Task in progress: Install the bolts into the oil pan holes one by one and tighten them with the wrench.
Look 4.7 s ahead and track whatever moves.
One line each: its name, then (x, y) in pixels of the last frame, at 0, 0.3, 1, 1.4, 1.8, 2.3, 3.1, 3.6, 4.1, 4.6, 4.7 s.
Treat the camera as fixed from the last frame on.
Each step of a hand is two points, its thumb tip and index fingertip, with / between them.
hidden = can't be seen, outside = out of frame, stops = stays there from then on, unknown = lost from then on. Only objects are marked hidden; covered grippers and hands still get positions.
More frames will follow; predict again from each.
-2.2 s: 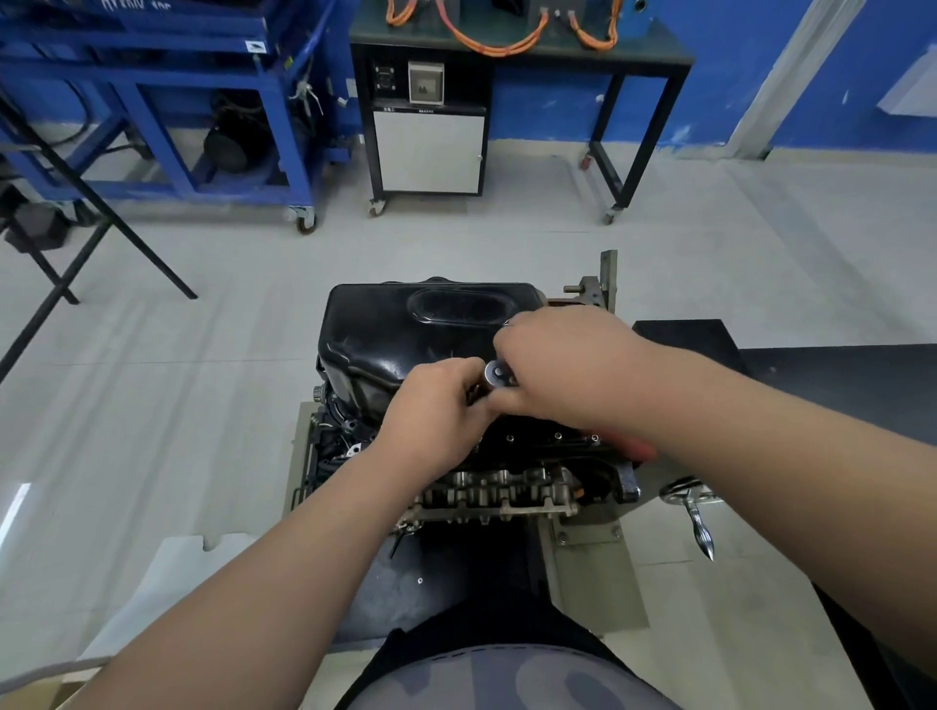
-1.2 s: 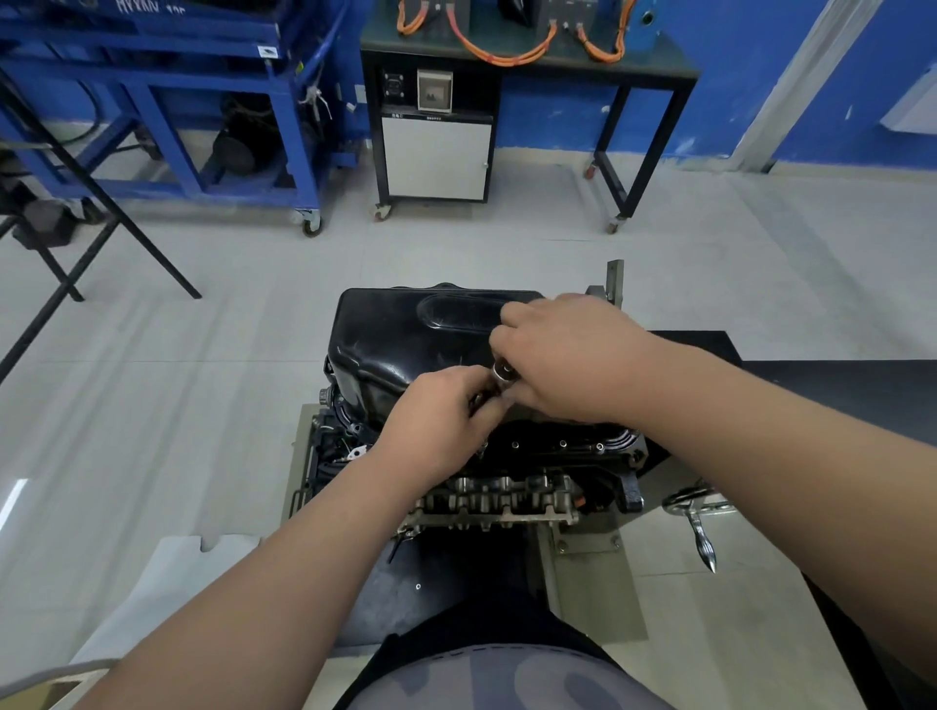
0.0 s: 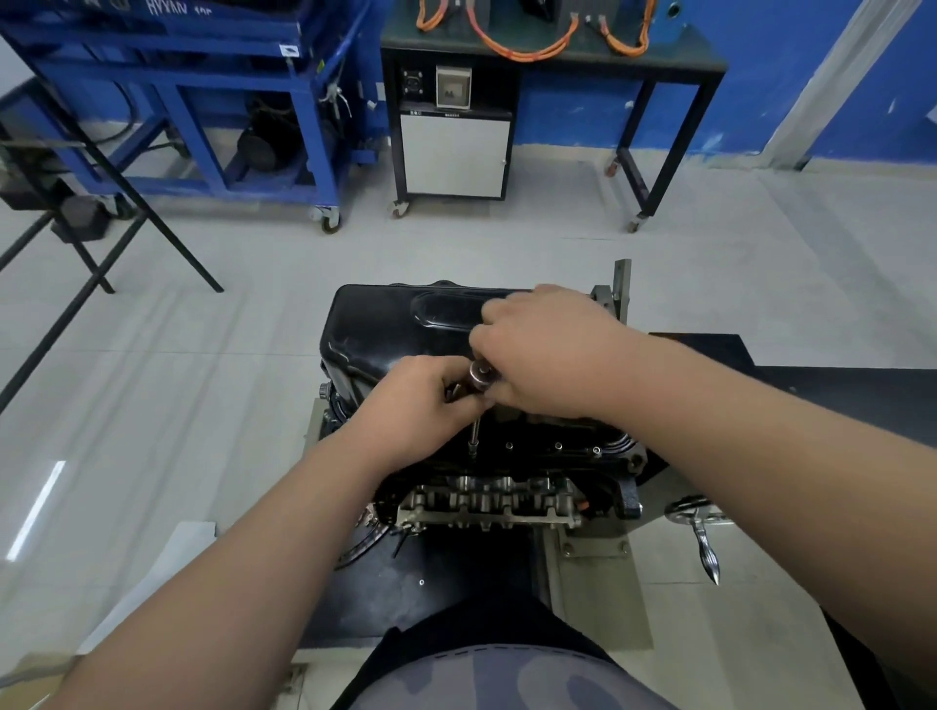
ratchet wrench with red handle: (482, 375) (482, 378) (481, 380) (478, 385) (619, 374) (460, 296) (385, 322) (421, 372) (439, 403) (415, 415) (415, 415)
handful of small steel bolts: hidden hidden hidden (429, 462) (415, 475) (324, 450) (304, 465) (409, 486) (412, 482) stops
small steel bolt: hidden hidden hidden hidden hidden (343, 403) (317, 423) (417, 455) (435, 446) stops
left hand: (493, 398)/(476, 408) (492, 399)/(484, 405) (490, 401)/(481, 407) (432, 415)/(450, 429) (428, 451)/(443, 440) (339, 382)/(343, 402) (321, 407)/(317, 425) (421, 444)/(427, 458) (430, 451)/(432, 448) stops
right hand: (474, 384)/(488, 360) (479, 378)/(479, 359) (471, 382)/(515, 368) (470, 383)/(514, 387) (453, 374)/(459, 373) (412, 296)/(421, 313) (346, 320)/(351, 336) (399, 376)/(386, 373) (414, 401)/(408, 393) (398, 418)/(388, 412) (403, 418)/(389, 412)

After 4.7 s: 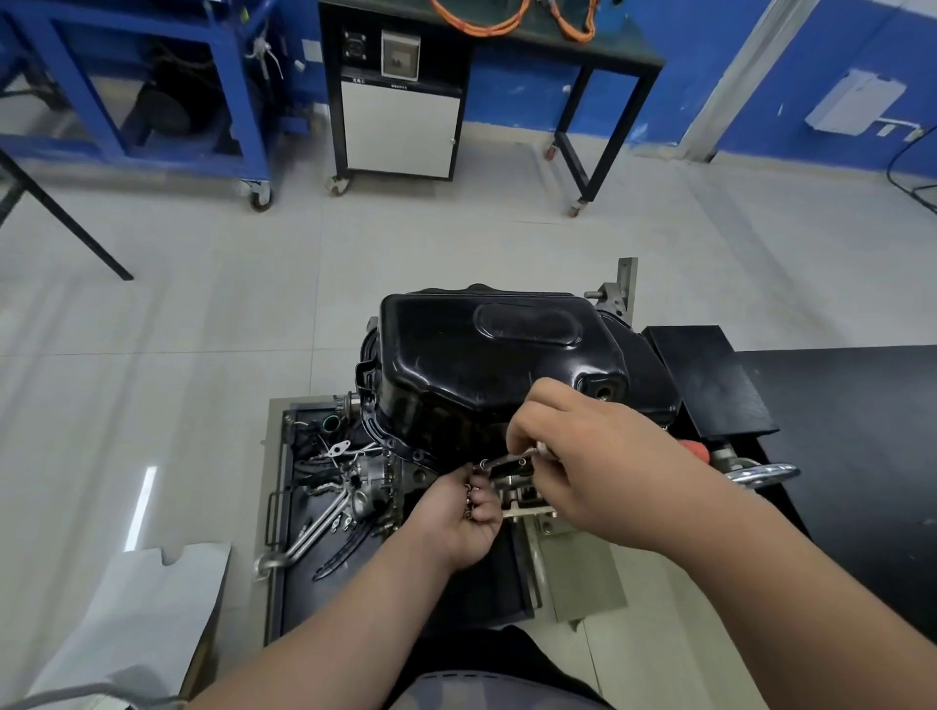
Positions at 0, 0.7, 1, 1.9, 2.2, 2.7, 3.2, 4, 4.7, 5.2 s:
ratchet wrench with red handle: (536, 449) (485, 448) (474, 453) (584, 477) (602, 474) (532, 493) (588, 479) (549, 491) (520, 416) (547, 501)
left hand: (481, 465)/(483, 470) (428, 449)/(426, 473) (480, 439)/(471, 432) (507, 427)/(484, 441) (513, 428)/(485, 439) (504, 421)/(482, 437) (525, 427)/(489, 447) (499, 414)/(471, 434) (515, 427)/(477, 440) (489, 422)/(462, 437)
right hand: (524, 454)/(504, 448) (478, 407)/(484, 392) (461, 396)/(456, 380) (490, 416)/(544, 409) (491, 414)/(545, 403) (481, 417)/(556, 411) (492, 420)/(531, 399) (487, 420)/(545, 408) (504, 439)/(529, 405) (484, 438)/(534, 408)

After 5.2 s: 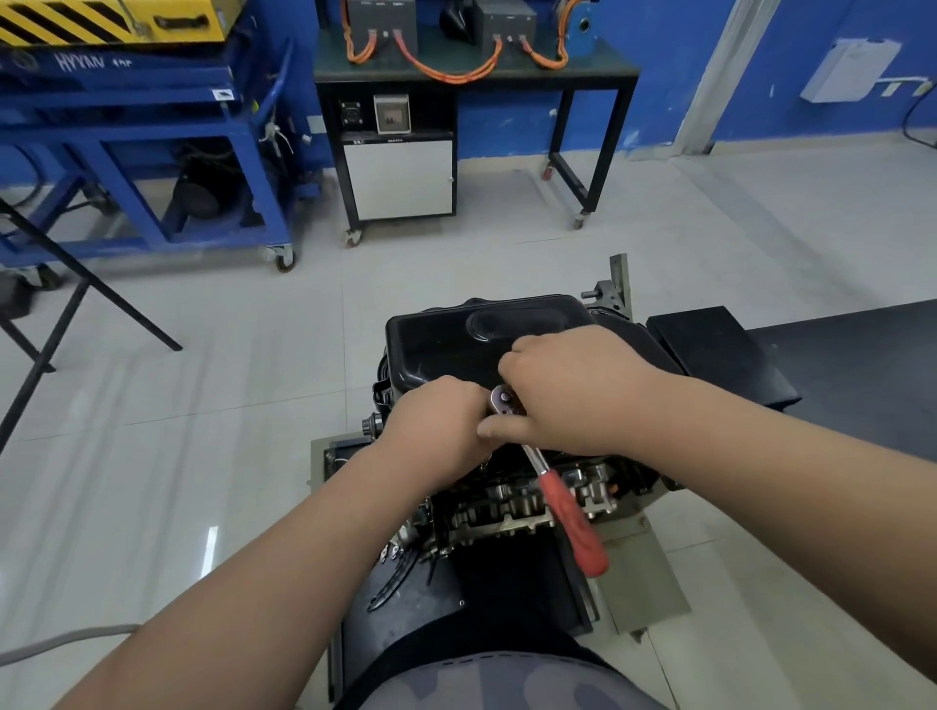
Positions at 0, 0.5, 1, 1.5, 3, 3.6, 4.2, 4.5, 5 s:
ratchet wrench with red handle: (545, 473) (553, 460) (506, 406) (512, 399) (535, 474) (504, 396) (522, 483) (496, 402) (554, 473)
left hand: (489, 413)/(465, 428) (498, 413)/(466, 429) (505, 421)/(475, 433) (516, 423)/(481, 431) (487, 419)/(468, 428) (503, 420)/(474, 429) (488, 420)/(468, 428) stops
right hand: (476, 420)/(519, 390) (481, 411)/(530, 391) (494, 418)/(505, 391) (516, 412)/(499, 381) (482, 415)/(533, 399) (503, 406)/(495, 377) (481, 416)/(537, 403) (487, 416)/(505, 387) (480, 420)/(530, 401)

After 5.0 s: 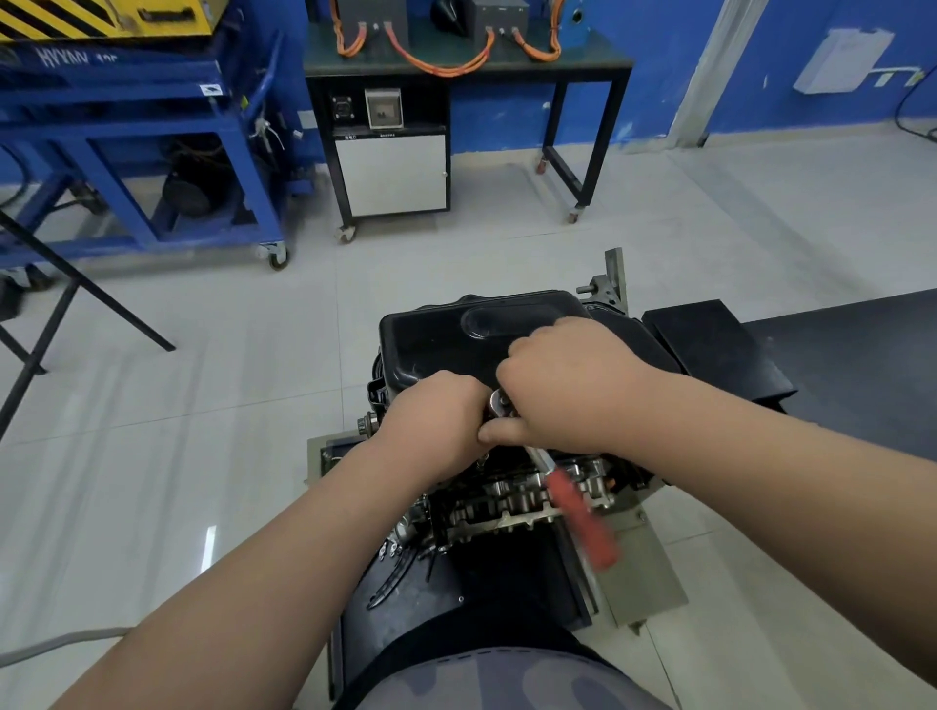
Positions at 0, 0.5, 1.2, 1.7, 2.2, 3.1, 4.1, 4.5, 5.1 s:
ratchet wrench with red handle: (550, 471) (501, 396) (524, 479) (495, 405) (500, 408) (501, 391) (538, 470) (537, 472) (497, 401)
right hand: (475, 420)/(526, 399) (484, 415)/(514, 389) (481, 414)/(536, 401) (482, 418)/(508, 393) (496, 414)/(488, 383) (484, 410)/(499, 376) (477, 412)/(529, 396) (470, 420)/(524, 397) (483, 418)/(494, 388)

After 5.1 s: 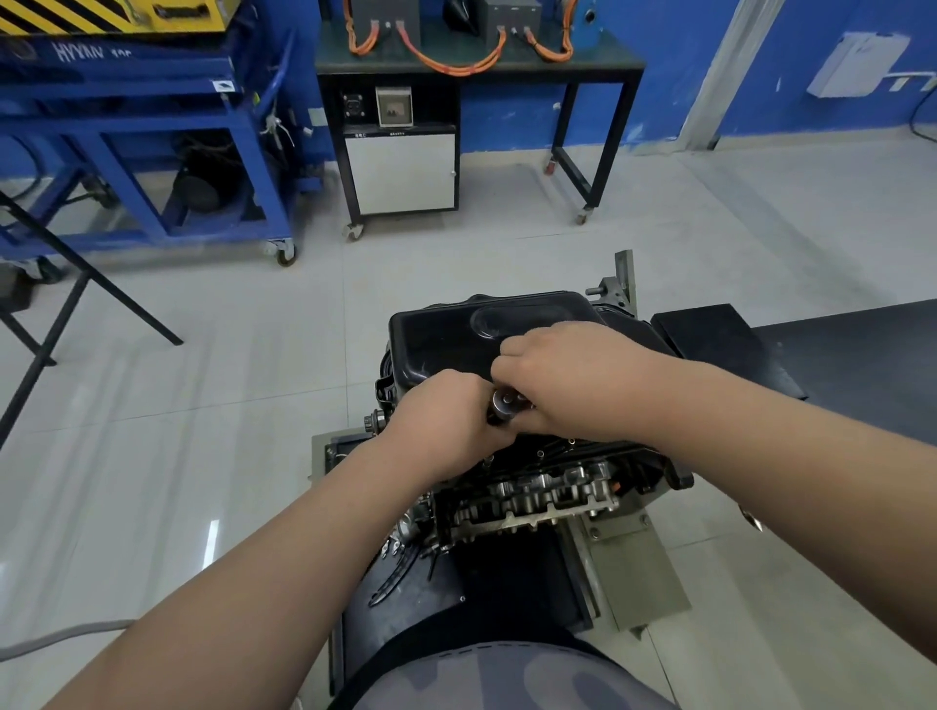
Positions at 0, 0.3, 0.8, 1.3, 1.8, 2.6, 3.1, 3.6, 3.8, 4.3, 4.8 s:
ratchet wrench with red handle: (508, 401) (516, 392) (515, 406) (525, 374) (523, 374) (507, 408) (477, 402) (452, 401) (437, 402) (415, 400) (414, 406)
handful of small steel bolts: hidden hidden (430, 515) (439, 500) (442, 502) (445, 506) (446, 487) (440, 488) (428, 490) hidden hidden
small steel bolt: hidden hidden hidden (445, 470) (450, 472) (444, 472) (450, 451) (440, 449) hidden hidden hidden
left hand: (511, 414)/(477, 425) (499, 417)/(478, 443) (440, 479)/(447, 490) (443, 450)/(446, 471) (449, 454)/(452, 472) (444, 451)/(449, 472) (453, 451)/(458, 456) (443, 446)/(450, 455) (425, 442)/(439, 462) (442, 423)/(419, 433) (434, 418)/(420, 432)
right hand: (494, 418)/(505, 388) (490, 401)/(542, 399) (506, 416)/(505, 404) (490, 393)/(512, 387) (488, 395)/(510, 387) (470, 421)/(484, 409) (447, 405)/(478, 394) (432, 408)/(430, 392) (429, 402)/(394, 395) (411, 391)/(406, 380) (409, 381)/(412, 364)

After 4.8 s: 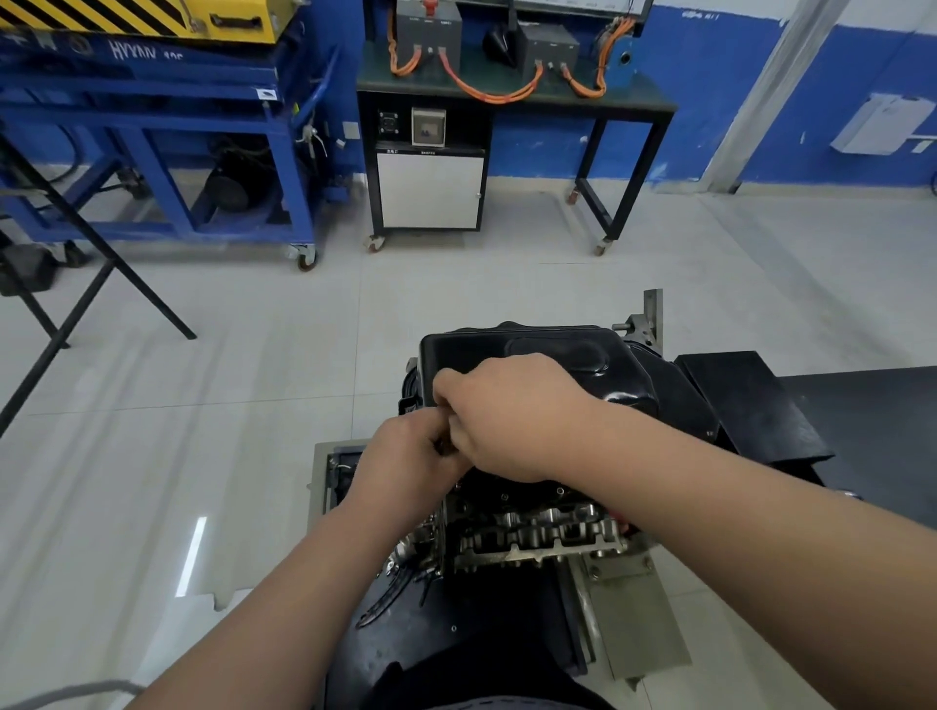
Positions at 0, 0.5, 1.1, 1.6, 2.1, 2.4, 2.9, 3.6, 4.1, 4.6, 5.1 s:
ratchet wrench with red handle: (445, 435) (470, 402) (497, 477) (484, 412) (485, 409) (484, 412) (490, 413) (481, 409) (481, 401) (473, 398) (463, 485)
left hand: (462, 448)/(449, 463) (474, 431)/(464, 459) (471, 426)/(458, 451) (486, 432)/(457, 451) (491, 433)/(468, 453) (485, 433)/(461, 454) (499, 432)/(470, 458) (483, 430)/(461, 461) (486, 425)/(481, 451) (483, 425)/(465, 443) (453, 432)/(458, 442)
right hand: (445, 410)/(447, 391) (450, 412)/(475, 391) (448, 412)/(513, 403) (463, 421)/(490, 403) (475, 417)/(473, 392) (466, 421)/(492, 403) (491, 418)/(481, 394) (465, 420)/(480, 404) (473, 406)/(468, 383) (453, 408)/(490, 396) (440, 408)/(502, 411)

